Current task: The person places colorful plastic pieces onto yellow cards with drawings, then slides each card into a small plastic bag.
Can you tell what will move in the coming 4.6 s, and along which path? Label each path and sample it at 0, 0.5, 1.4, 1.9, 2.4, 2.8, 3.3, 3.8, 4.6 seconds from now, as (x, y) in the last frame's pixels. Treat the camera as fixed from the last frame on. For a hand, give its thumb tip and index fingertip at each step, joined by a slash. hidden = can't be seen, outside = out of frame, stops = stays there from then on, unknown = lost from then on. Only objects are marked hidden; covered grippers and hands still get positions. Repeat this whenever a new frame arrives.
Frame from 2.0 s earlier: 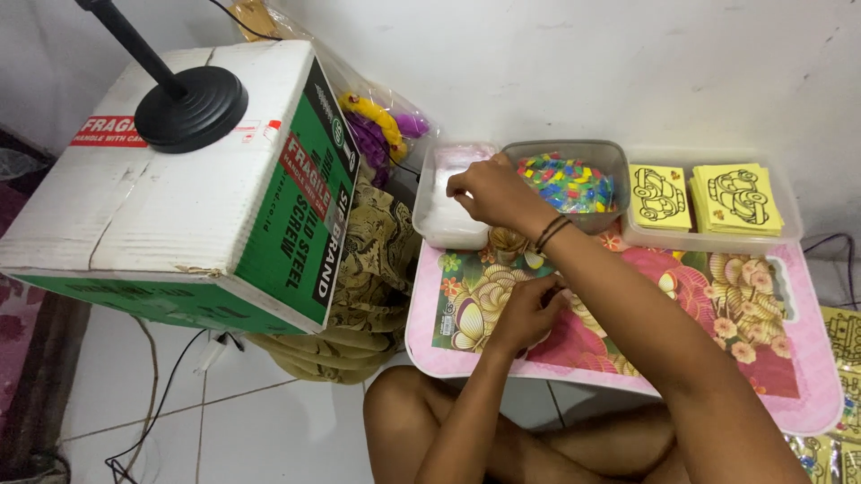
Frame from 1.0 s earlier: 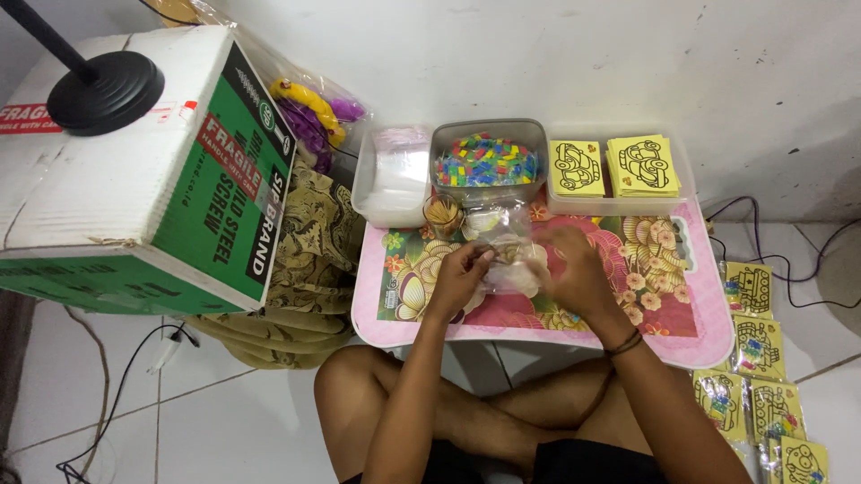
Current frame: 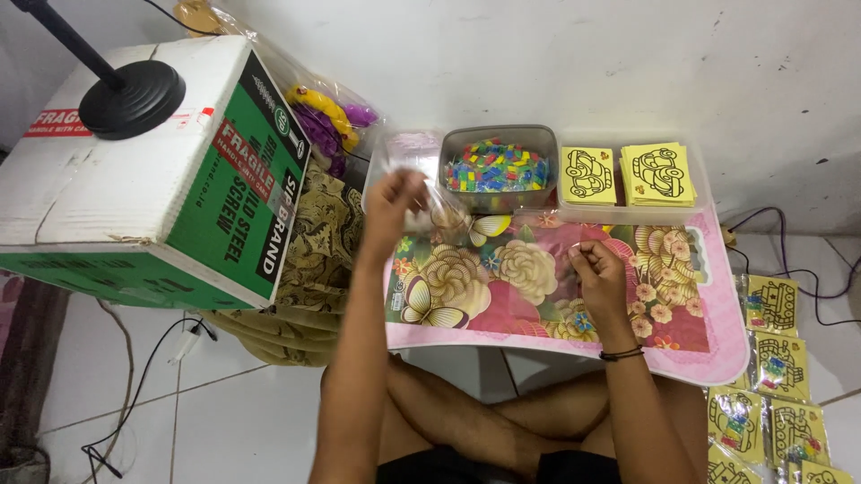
spare clear plastic bag: (433, 206) (406, 170) stops
left hand: (420, 177)/(425, 183) (406, 174)/(392, 147) (520, 236)/(528, 203) unknown
right hand: (571, 249)/(566, 251) (573, 244)/(568, 247) (581, 245)/(574, 248) (576, 247)/(571, 250) (574, 249)/(568, 251) (574, 248)/(568, 250) (574, 245)/(564, 243) (562, 251)/(560, 250) (602, 192)/(604, 189)

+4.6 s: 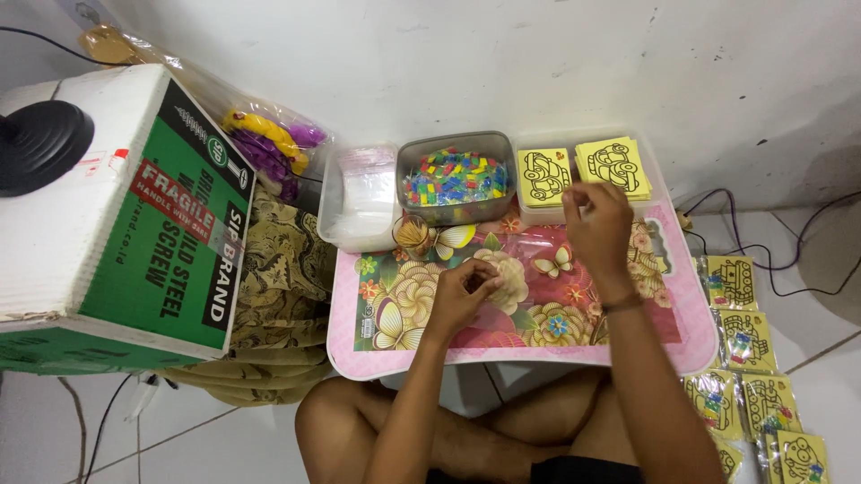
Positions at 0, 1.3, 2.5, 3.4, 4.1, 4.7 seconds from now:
small clear plastic bag: (514, 273) (513, 274) (508, 278) (506, 285) (504, 289) (501, 304)
yellow card with car drawing: (545, 177) (579, 195) (555, 230) (554, 249) (532, 268) (509, 298)
left hand: (503, 280)/(497, 273) (499, 279)/(495, 272) (502, 285)/(497, 279) (501, 281)/(502, 284) (504, 291)/(500, 292) (507, 286)/(508, 285)
right hand: (563, 195)/(564, 191) (624, 227)/(603, 203) (585, 249)/(599, 226) (586, 250)/(592, 228) (561, 257)/(561, 240) (525, 279)/(524, 261)

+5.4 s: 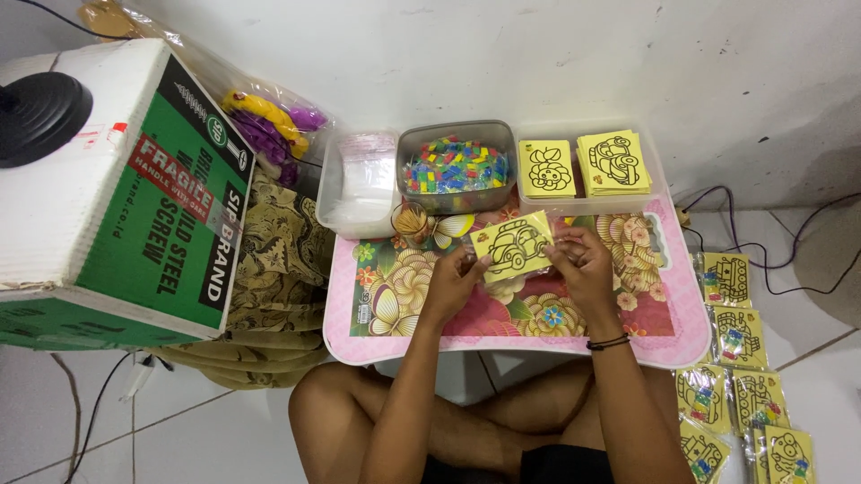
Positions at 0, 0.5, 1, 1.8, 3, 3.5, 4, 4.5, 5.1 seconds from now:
yellow card with car drawing: (514, 247) (509, 251) (504, 254) (494, 246) (507, 235) (511, 235) (494, 246) (495, 248) (493, 254)
thin wooden stick: hidden hidden hidden hidden hidden (408, 216) (577, 188) (556, 239) hidden
left hand: (484, 259)/(484, 262) (492, 251)/(490, 268) (485, 254)/(486, 244) (479, 258)/(477, 237) (467, 260)/(480, 249) (471, 259)/(479, 239) stops
right hand: (545, 247)/(557, 231) (546, 250)/(551, 239) (541, 256)/(548, 233) (568, 240)/(582, 245) (419, 233)/(417, 232) (418, 238)/(419, 232) (571, 195)/(578, 187) (560, 251)/(563, 241) (513, 278)/(512, 260)

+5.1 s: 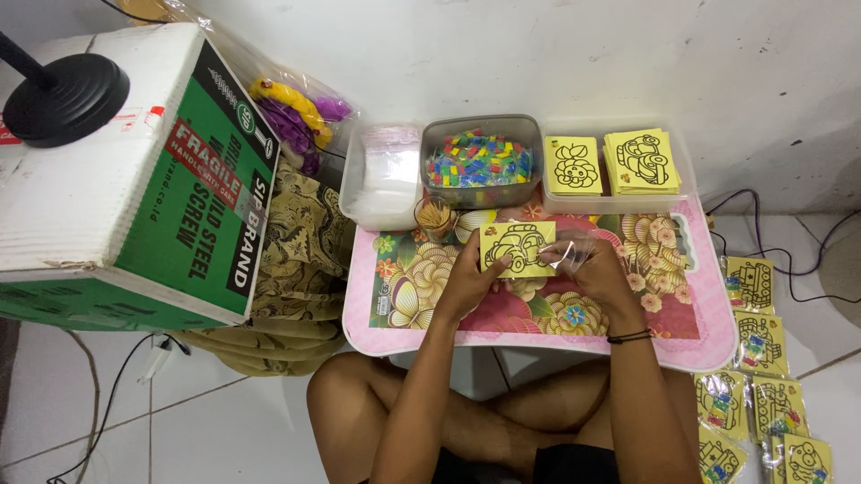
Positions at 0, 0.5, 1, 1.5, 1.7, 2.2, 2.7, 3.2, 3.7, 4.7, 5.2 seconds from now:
small packet of colorful pieces: hidden hidden hidden hidden hidden hidden (481, 183) (522, 160) (607, 235) (520, 250) (512, 248)
right hand: (537, 275)/(538, 257) (592, 226)/(554, 236) (589, 239)/(550, 225) (574, 246)/(570, 265) (610, 230)/(597, 243) (496, 177)/(497, 176) (476, 195)/(497, 205) (530, 167)/(536, 155) (623, 241)/(631, 226) (536, 252)/(547, 228) (530, 248)/(531, 239)

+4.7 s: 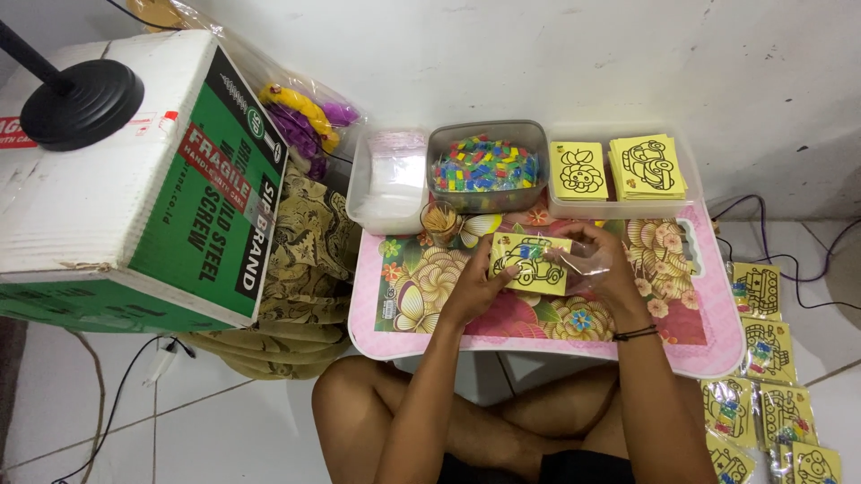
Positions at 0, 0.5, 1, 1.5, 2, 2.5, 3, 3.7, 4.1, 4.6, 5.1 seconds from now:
small clear plastic bag: (541, 265) (537, 271) (540, 271) (518, 236) (541, 266) (530, 276) (532, 280) (534, 278) (526, 271) (529, 262) (529, 260)
yellow card with car drawing: (529, 263) (527, 268) (529, 268) (507, 238) (541, 274) (530, 286) (531, 287) (534, 279) (526, 271) (529, 262) (529, 260)
small packet of colorful pieces: (525, 255) (517, 253) (510, 251) (486, 230) (543, 291) (533, 300) (535, 301) (535, 293) (528, 286) (532, 276) (533, 273)
left hand: (512, 261)/(510, 232) (515, 253)/(503, 229) (509, 247)/(503, 224) (478, 236)/(484, 223) (508, 255)/(501, 228) (500, 256)/(484, 224) (505, 256)/(491, 225) (514, 263)/(496, 225) (502, 253)/(496, 246) (500, 257)/(502, 235) (501, 257)/(502, 232)
right hand: (541, 258)/(551, 233) (535, 254)/(536, 245) (528, 252)/(536, 248) (558, 249)/(573, 205) (568, 239)/(594, 208) (557, 251)/(565, 218) (545, 255)/(549, 234) (558, 244)/(565, 262) (550, 253)/(562, 221) (548, 254)/(552, 237) (549, 249)/(553, 238)

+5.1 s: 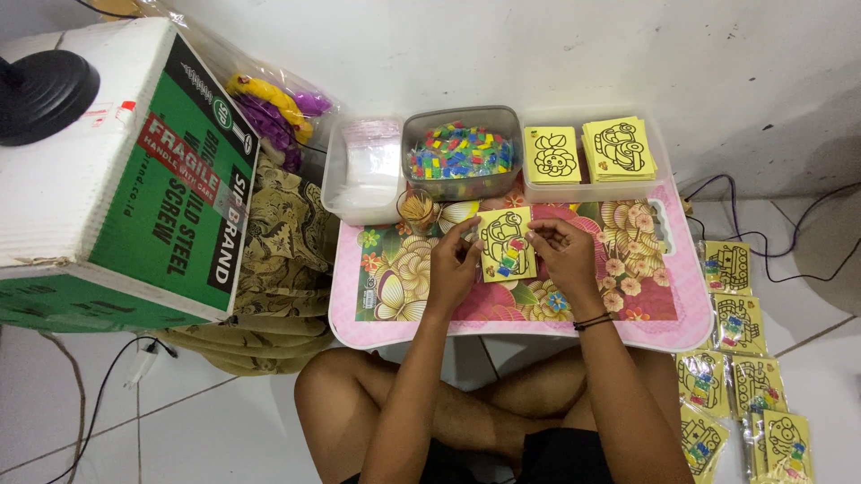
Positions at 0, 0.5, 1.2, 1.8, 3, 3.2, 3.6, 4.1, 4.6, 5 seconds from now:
small clear plastic bag: (507, 245) (511, 243) (533, 238) (750, 257) (714, 263) (714, 265) (726, 267) (738, 258) hidden hidden
yellow card with car drawing: (507, 245) (511, 243) (533, 238) (750, 257) (714, 263) (714, 265) (726, 267) (738, 258) hidden hidden
small packet of colorful pieces: (511, 258) (517, 255) (538, 251) (748, 272) (717, 277) (717, 279) (724, 282) hidden hidden hidden
left hand: (479, 243)/(480, 218) (483, 243)/(483, 221) (481, 244)/(486, 229) (488, 244)/(495, 226) (487, 239)/(489, 228) (486, 239)/(488, 229) (485, 238)/(489, 234) (493, 236)/(497, 235) (488, 244)/(491, 240) (484, 245)/(489, 234)
right hand: (527, 234)/(530, 222) (531, 230)/(534, 219) (553, 226)/(560, 216) (786, 253)/(798, 243) (734, 263)/(732, 249) (741, 270)/(736, 253) (735, 263)/(747, 256) (761, 258)/(759, 242) (689, 127)/(690, 111) (404, 184)/(398, 161)

